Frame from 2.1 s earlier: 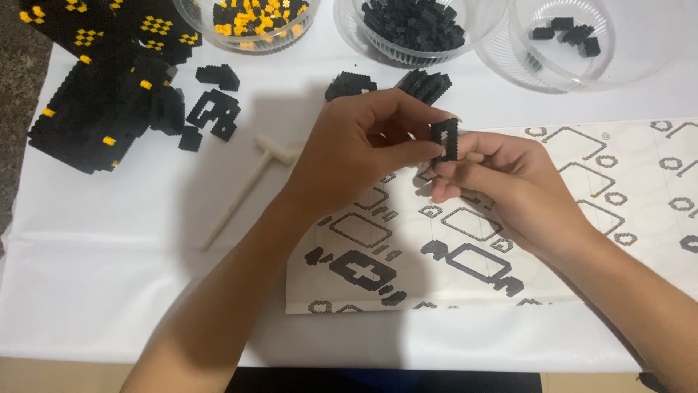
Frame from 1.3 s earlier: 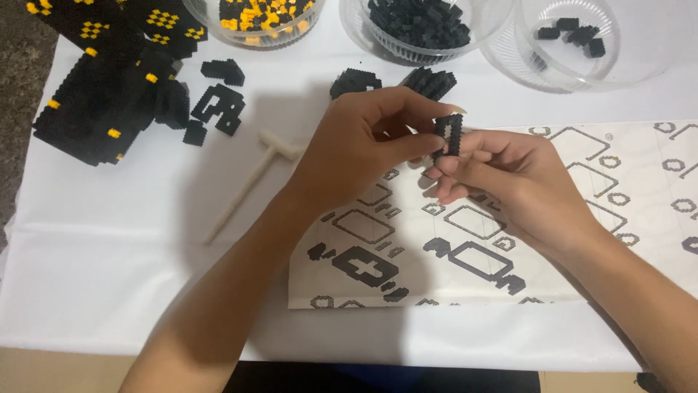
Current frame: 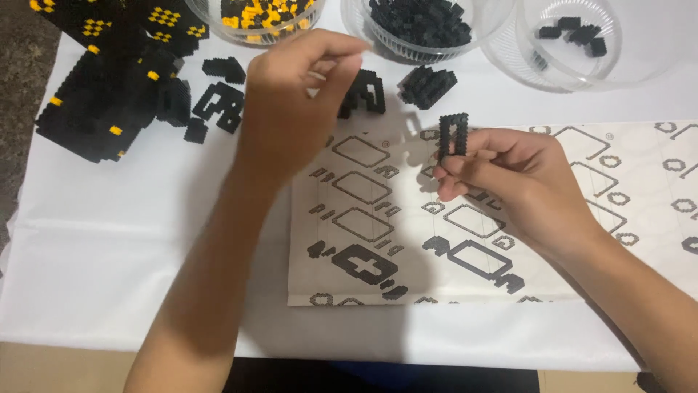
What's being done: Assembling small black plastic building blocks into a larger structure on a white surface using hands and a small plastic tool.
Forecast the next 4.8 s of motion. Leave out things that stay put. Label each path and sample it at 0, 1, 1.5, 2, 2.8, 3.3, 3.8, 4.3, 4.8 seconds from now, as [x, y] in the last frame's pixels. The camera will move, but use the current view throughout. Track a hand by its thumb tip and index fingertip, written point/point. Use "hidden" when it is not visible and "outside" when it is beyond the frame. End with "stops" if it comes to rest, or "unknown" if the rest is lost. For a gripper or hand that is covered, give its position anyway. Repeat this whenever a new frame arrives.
black rectangular block frame: [453, 136] [484, 105] [479, 111] [477, 114] [464, 118] [445, 132] [475, 96] [483, 98] [476, 104]
chunky black block assembly with slot: [363, 93] [363, 91] [361, 92] [356, 88] [351, 83] [351, 83] [348, 85] stops
left hand: [352, 56]/[362, 51] [351, 128]/[349, 55] [348, 128]/[349, 57] [340, 126]/[340, 53] [338, 130]/[338, 47] [427, 121]/[443, 90] [331, 108]/[339, 47] [331, 108]/[337, 58] [331, 109]/[337, 58]
right hand: [450, 166]/[439, 169] [477, 135]/[475, 143] [477, 140]/[472, 150] [473, 142]/[466, 151] [464, 143]/[445, 151] [449, 169]/[432, 147] [482, 128]/[483, 85] [501, 113]/[497, 93] [497, 118]/[492, 107]

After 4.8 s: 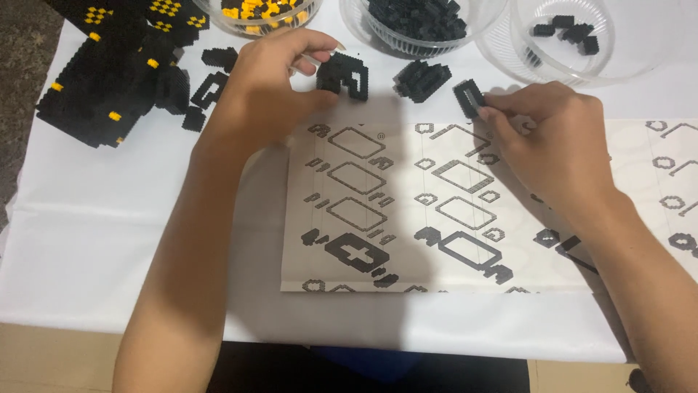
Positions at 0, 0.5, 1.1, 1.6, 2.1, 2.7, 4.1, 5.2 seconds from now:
left hand: [328, 99]/[335, 49] [329, 99]/[336, 52] [328, 98]/[335, 48] [330, 101]/[335, 48] [356, 64]/[365, 46] outside outside [456, 126]/[462, 117]
right hand: [491, 111]/[485, 101] [489, 109]/[488, 92] [483, 118]/[483, 87] [480, 117]/[484, 90] [467, 119]/[463, 100] [489, 98]/[485, 75] [499, 93]/[490, 76] [463, 126]/[461, 125]

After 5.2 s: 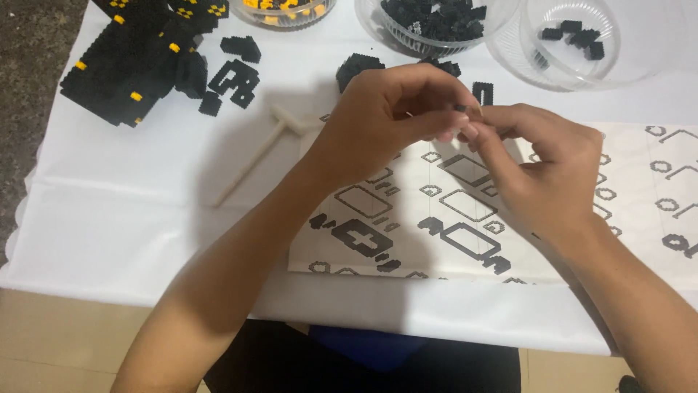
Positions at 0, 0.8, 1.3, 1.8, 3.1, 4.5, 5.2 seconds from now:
small black brick piece: [461, 110] [468, 116] [473, 115] [472, 115] [472, 116] [525, 67] [484, 98]
left hand: [464, 118]/[470, 110] [464, 111]/[468, 100] [466, 117]/[469, 107] [464, 113]/[466, 101] [464, 124]/[468, 102] outside [463, 97]/[467, 72]
right hand: [470, 121]/[468, 119] [463, 132]/[467, 130] [477, 123]/[474, 118] [479, 118]/[470, 120] [479, 120]/[471, 122] [539, 62]/[513, 68] [499, 112]/[488, 98]

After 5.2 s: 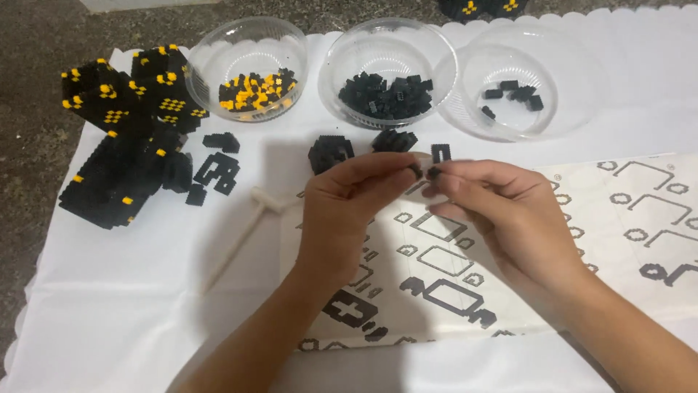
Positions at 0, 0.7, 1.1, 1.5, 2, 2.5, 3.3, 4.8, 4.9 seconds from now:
small white plastic hammer: [242, 235] [242, 235] [242, 235] [242, 235] [242, 235] [242, 235] [244, 230] [365, 228] [367, 219]
small black brick piece: [433, 172] [435, 179] [436, 179] [436, 179] [436, 178] [435, 180] [395, 222] [392, 225] [389, 223]
tiny black brick: [417, 171] [430, 177] [431, 177] [431, 177] [431, 176] [431, 178] hidden hidden hidden
left hand: [409, 180]/[409, 159] [419, 191]/[415, 171] [418, 191]/[417, 170] [418, 190]/[416, 169] [420, 190]/[416, 170] [417, 191]/[415, 171] [239, 249]/[213, 213] [318, 290]/[357, 221] [325, 269]/[356, 216]
right hand: [447, 184]/[437, 171] [449, 187]/[442, 172] [452, 184]/[442, 173] [450, 185]/[442, 171] [450, 186]/[443, 171] [451, 190]/[444, 175] [411, 225]/[396, 209] [405, 230]/[399, 192] [407, 230]/[401, 193]

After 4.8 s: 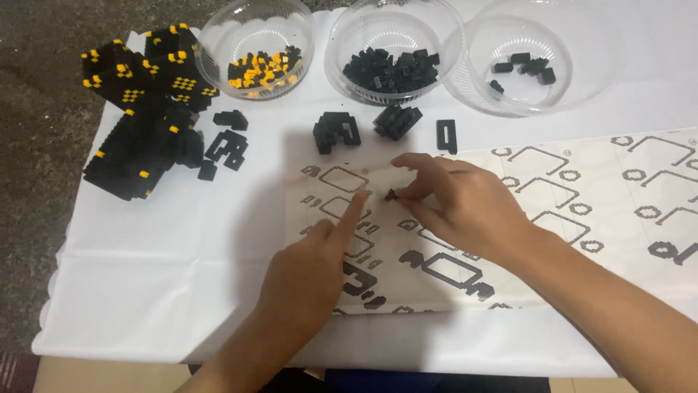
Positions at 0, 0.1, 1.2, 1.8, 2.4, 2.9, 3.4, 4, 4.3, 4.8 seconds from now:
small white plastic hammer: [365, 199] [364, 186] [375, 186] [379, 187] [307, 169] [266, 210] stops
small black brick piece: [392, 195] [388, 194] [388, 195] [389, 197] [392, 199] [408, 171] [423, 138] hidden hidden hidden
left hand: [320, 258]/[359, 194] [326, 236]/[354, 184] [326, 238]/[365, 188] [331, 241]/[368, 188] [268, 215]/[301, 162] [410, 159]/[411, 123] [410, 150]/[413, 116] [364, 121]/[376, 96] [380, 129]/[379, 91] [384, 134]/[389, 101]
right hand: [404, 201]/[399, 163] [406, 201]/[400, 164] [410, 203]/[406, 168] [409, 202]/[404, 169] [399, 205]/[396, 177] [422, 177]/[417, 128] [442, 147]/[446, 103] [452, 135]/[454, 121] [457, 127]/[458, 117] [454, 134]/[448, 118]

